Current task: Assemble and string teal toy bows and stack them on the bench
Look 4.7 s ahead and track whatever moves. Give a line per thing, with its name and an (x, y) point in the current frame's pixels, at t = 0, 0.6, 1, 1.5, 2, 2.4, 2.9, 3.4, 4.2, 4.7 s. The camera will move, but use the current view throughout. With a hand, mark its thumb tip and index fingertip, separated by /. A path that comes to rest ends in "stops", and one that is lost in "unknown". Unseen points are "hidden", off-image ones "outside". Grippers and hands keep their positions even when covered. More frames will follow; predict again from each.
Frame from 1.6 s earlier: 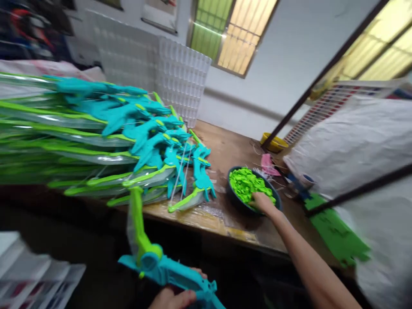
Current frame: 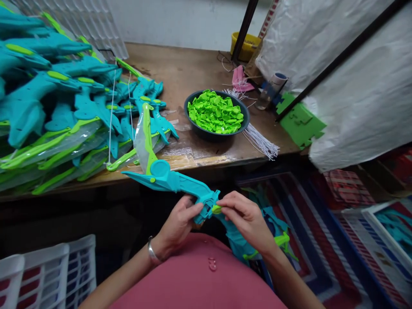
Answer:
teal and green toy bow: (209, 204) (211, 197) (209, 194) (207, 201) (204, 209) (203, 206) (201, 198) (196, 190) (206, 196) (204, 195)
small green plastic cap: (217, 209) (216, 208) (214, 205) (210, 210) (203, 217) (208, 213) hidden hidden hidden hidden
left hand: (205, 202)/(207, 197) (209, 204)/(211, 184) (211, 206)/(215, 188) (212, 212)/(214, 199) (204, 219)/(203, 214) (199, 216)/(202, 197) (192, 196)/(189, 196) (191, 191)/(192, 186) (206, 203)/(204, 193) (204, 205)/(202, 192)
right hand: (223, 208)/(216, 207) (215, 216)/(214, 201) (212, 214)/(212, 196) (211, 212)/(210, 190) (206, 218)/(206, 206) (207, 212)/(204, 192) (217, 123)/(215, 123) (219, 113)/(214, 109) (215, 203)/(212, 201) (213, 201)/(208, 199)

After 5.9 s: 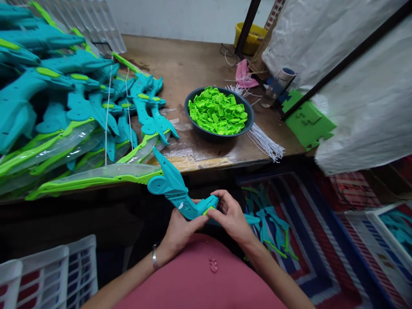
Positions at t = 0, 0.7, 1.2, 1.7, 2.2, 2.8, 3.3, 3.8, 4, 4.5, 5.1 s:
teal and green toy bow: (206, 206) (215, 204) (196, 214) (154, 216) (186, 232) (184, 231) (187, 229) (194, 236) (190, 242) (179, 236) (189, 229)
white bow string: hidden hidden hidden hidden hidden hidden (260, 141) (235, 177) (224, 194) (227, 196) (244, 199)
left hand: (208, 215)/(205, 204) (199, 209)/(203, 195) (195, 207)/(195, 195) (171, 205)/(164, 190) (205, 225)/(196, 216) (201, 221)/(200, 211) (206, 225)/(205, 213) (214, 234)/(213, 221) (210, 245)/(207, 230) (195, 238)/(195, 228) (193, 230)/(195, 224)
right hand: (208, 211)/(210, 197) (217, 211)/(222, 204) (201, 244)/(208, 229) (261, 156)/(265, 154) (257, 159)/(261, 154) (258, 148)/(261, 145) (256, 149)/(255, 150) unknown

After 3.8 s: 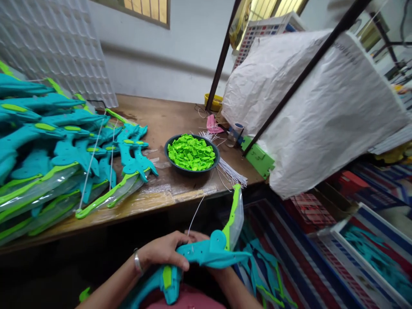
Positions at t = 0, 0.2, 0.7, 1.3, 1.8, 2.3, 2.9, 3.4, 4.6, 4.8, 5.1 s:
teal and green toy bow: (169, 278) (164, 289) (152, 287) (165, 278) (166, 276) (167, 275) (168, 272) (186, 267) (165, 266) (163, 266) (155, 261)
white bow string: (209, 207) (200, 225) (203, 227) (220, 229) (228, 227) (231, 229) (223, 223) (237, 235) (147, 271) (145, 273) (138, 286)
left hand: (189, 270)/(189, 257) (186, 285)/(184, 271) (171, 285)/(172, 272) (170, 279)/(173, 271) (171, 277)/(174, 269) (171, 277)/(174, 269) (181, 275)/(182, 269) (97, 251)/(77, 242) (150, 258)/(148, 265) (153, 274)/(147, 282) (149, 286)/(144, 292)

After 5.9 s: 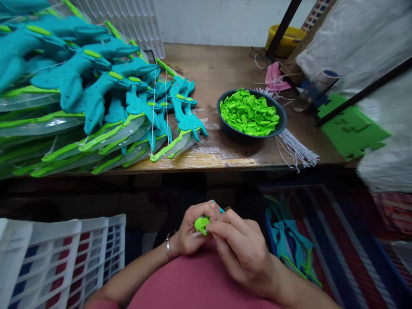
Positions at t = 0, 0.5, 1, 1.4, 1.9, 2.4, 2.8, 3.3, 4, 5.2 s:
teal and green toy bow: (216, 219) (226, 231) (244, 242) (236, 233) (249, 237) (248, 239) (241, 235) (240, 233) (241, 233) (284, 253)
white bow string: (201, 232) (275, 233) (236, 201) (227, 199) (226, 203) (226, 203) (233, 212) (228, 205) (232, 201) (261, 223)
left hand: (219, 231)/(210, 232) (219, 214)/(219, 207) (211, 194)/(214, 186) (218, 194)/(218, 203) (225, 200)/(226, 207) (222, 198)/(221, 207) (228, 199)/(221, 209) (225, 197)/(222, 208) (226, 198)/(224, 205) (229, 193)/(222, 206)
right hand: (220, 232)/(205, 230) (217, 208)/(213, 206) (254, 205)/(253, 212) (232, 210)/(231, 216) (224, 200)/(232, 203) (226, 203)/(225, 205) (235, 204)/(231, 207) (233, 201)/(229, 202) (241, 202)/(238, 202) (283, 199)/(281, 207)

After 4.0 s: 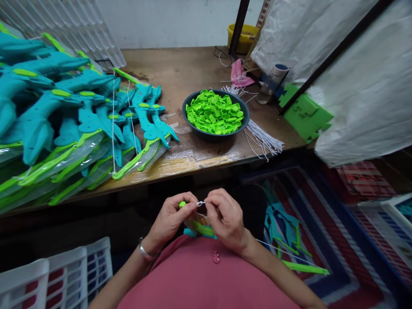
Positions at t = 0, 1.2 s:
teal and green toy bow: (212, 234) (251, 244)
white bow string: (201, 204) (229, 220)
right hand: (208, 204)/(203, 205) (246, 193)/(245, 201)

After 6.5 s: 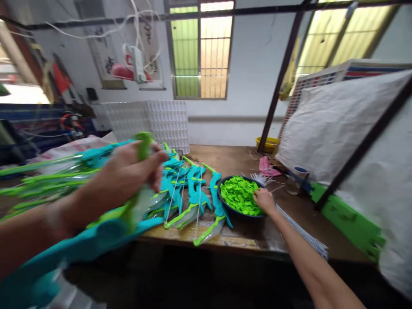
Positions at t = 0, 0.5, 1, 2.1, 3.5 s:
teal and green toy bow: (39, 270) (171, 269) (238, 282) (242, 266) (235, 261)
small green plastic cap: hidden (261, 233) (290, 269) (255, 274) (238, 269)
left hand: (182, 154)/(172, 173) (263, 146)/(257, 155) (289, 204)/(281, 198) (252, 275)/(250, 269) (236, 267)/(235, 263)
right hand: (249, 191)/(252, 189) (262, 234)/(252, 233) (290, 273)/(291, 266) (262, 282)/(257, 280) (240, 273)/(242, 262)

